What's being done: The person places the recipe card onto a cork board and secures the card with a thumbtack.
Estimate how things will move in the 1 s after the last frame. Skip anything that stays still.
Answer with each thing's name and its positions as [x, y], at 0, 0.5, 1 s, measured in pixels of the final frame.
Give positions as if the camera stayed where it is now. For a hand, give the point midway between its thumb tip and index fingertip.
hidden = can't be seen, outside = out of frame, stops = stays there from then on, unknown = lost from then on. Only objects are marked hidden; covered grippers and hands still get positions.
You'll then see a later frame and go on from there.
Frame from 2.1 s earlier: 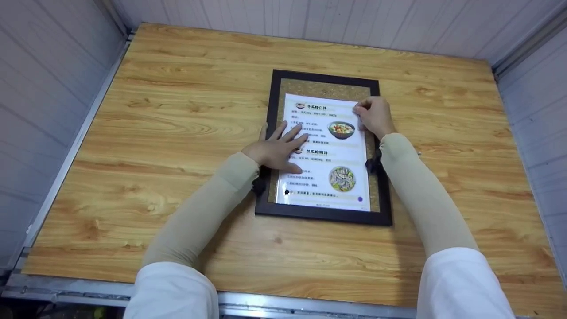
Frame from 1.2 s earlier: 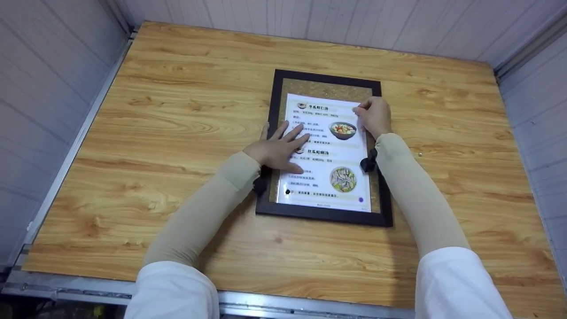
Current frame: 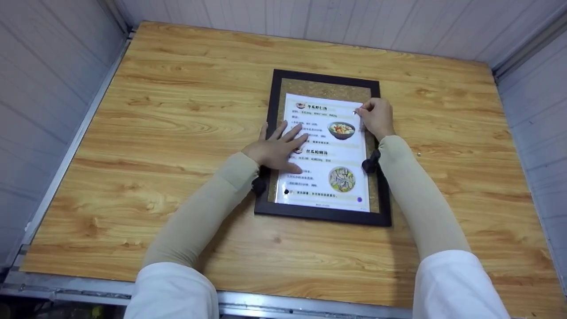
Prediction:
right hand: [356, 109] [354, 113] [354, 121]

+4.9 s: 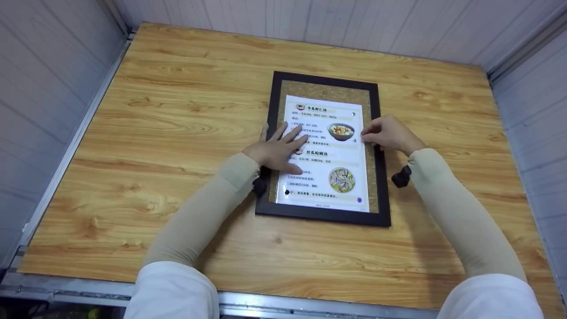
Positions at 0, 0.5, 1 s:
silver thumbtack: [362, 137] [353, 139] [351, 132]
right hand: [360, 136] [350, 139] [348, 132]

